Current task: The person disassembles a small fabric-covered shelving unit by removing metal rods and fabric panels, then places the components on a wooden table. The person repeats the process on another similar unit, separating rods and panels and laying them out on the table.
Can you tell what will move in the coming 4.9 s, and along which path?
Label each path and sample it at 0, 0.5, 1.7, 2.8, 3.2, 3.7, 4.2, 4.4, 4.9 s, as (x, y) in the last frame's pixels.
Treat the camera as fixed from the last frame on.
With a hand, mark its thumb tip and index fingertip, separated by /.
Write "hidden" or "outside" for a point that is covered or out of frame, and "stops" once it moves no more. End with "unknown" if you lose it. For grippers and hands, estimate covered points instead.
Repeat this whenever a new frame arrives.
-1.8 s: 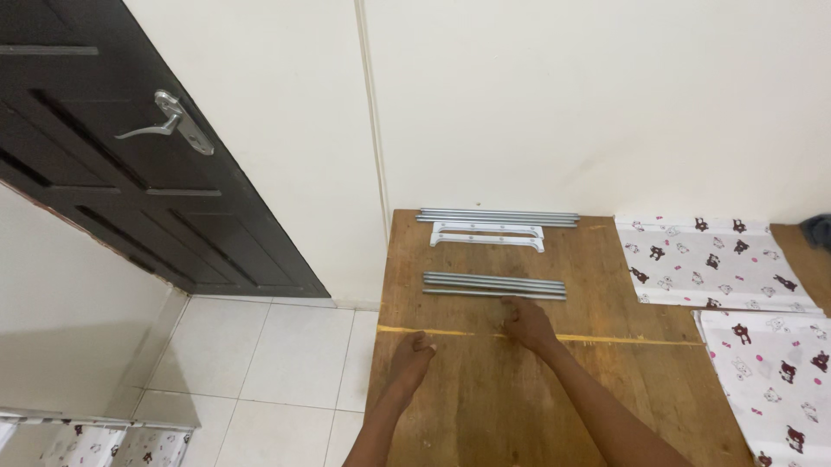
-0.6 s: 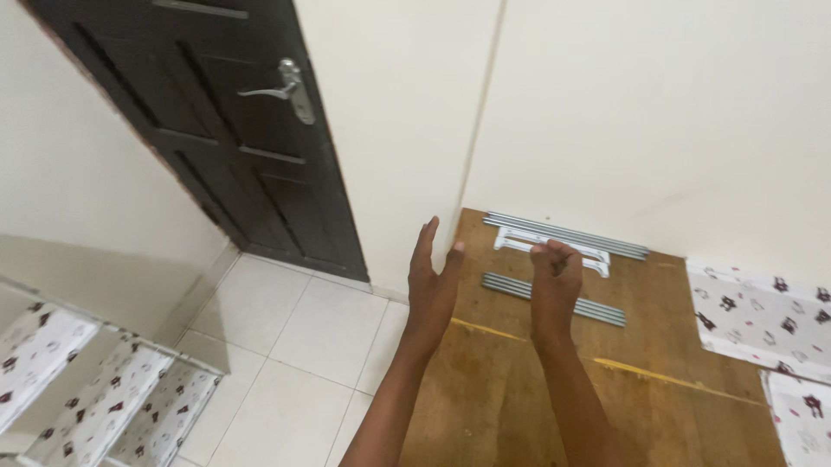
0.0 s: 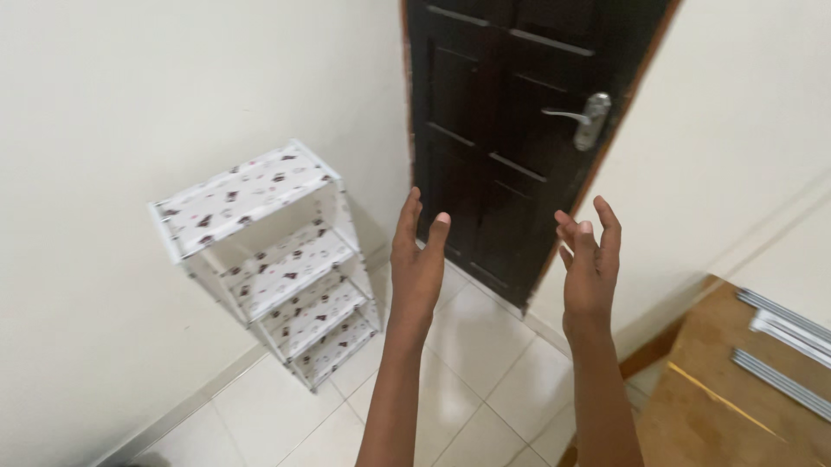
white bear-print fabric shelving unit: (275, 266) (275, 266) (254, 211) (252, 220) (262, 220) (252, 221) (246, 225) (242, 224) (264, 229)
left hand: (445, 214)/(414, 187) (201, 232)/(183, 216) (163, 248)/(165, 240) (132, 214)/(133, 207) (155, 207)/(157, 201) (154, 203)/(161, 204) (155, 200)/(162, 201) (158, 197)/(164, 197) (191, 209)/(191, 210)
right hand: (588, 223)/(594, 202) (335, 194)/(345, 174) (166, 251)/(156, 243) (122, 195)/(125, 187) (128, 192)/(131, 179) (139, 197)/(152, 193) (140, 191)/(154, 187) (144, 182)/(164, 178) (328, 198)/(355, 201)

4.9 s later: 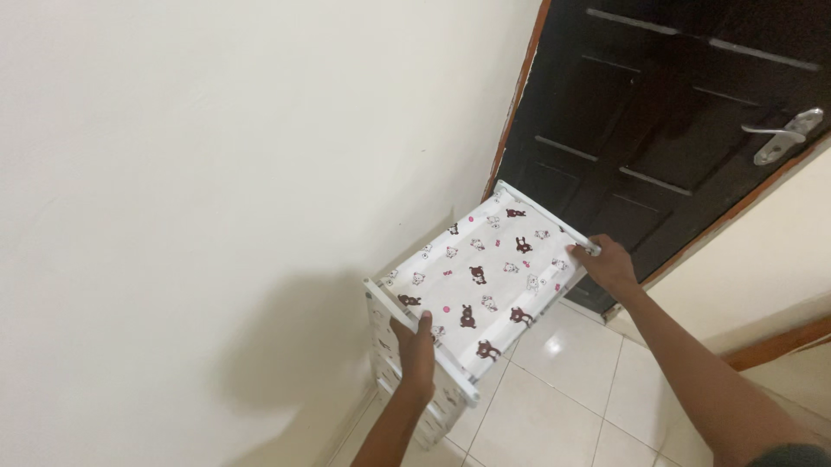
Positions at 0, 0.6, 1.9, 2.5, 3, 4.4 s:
white bear-print fabric shelving unit: (465, 305) (538, 321) (655, 318) (658, 315) (678, 309) (667, 309)
left hand: (425, 317)/(397, 313) (465, 252)/(452, 245) (760, 415)/(762, 402) (770, 416)/(764, 406) (800, 328)/(806, 313) (777, 297)/(748, 300)
right hand: (569, 251)/(590, 245) (667, 343)/(661, 358) (773, 372)/(758, 396) (787, 358)/(767, 385) (823, 298)/(807, 306) (789, 283)/(770, 289)

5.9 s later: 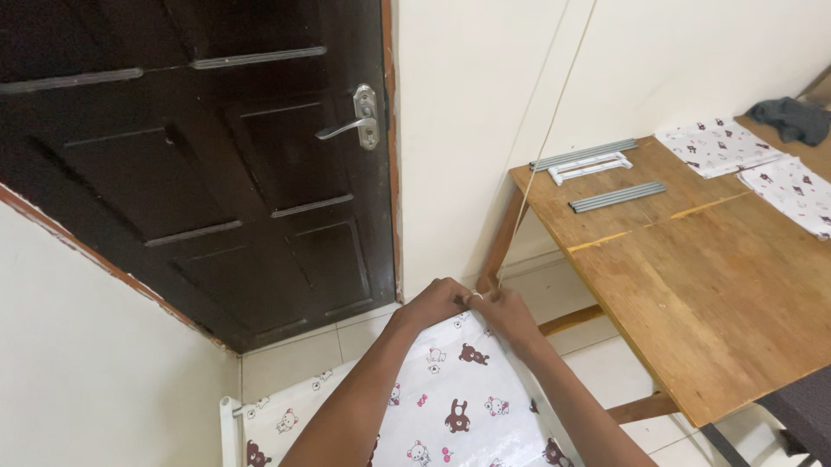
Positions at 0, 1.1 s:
right hand: (467, 297)/(479, 309) (474, 313)/(483, 317)

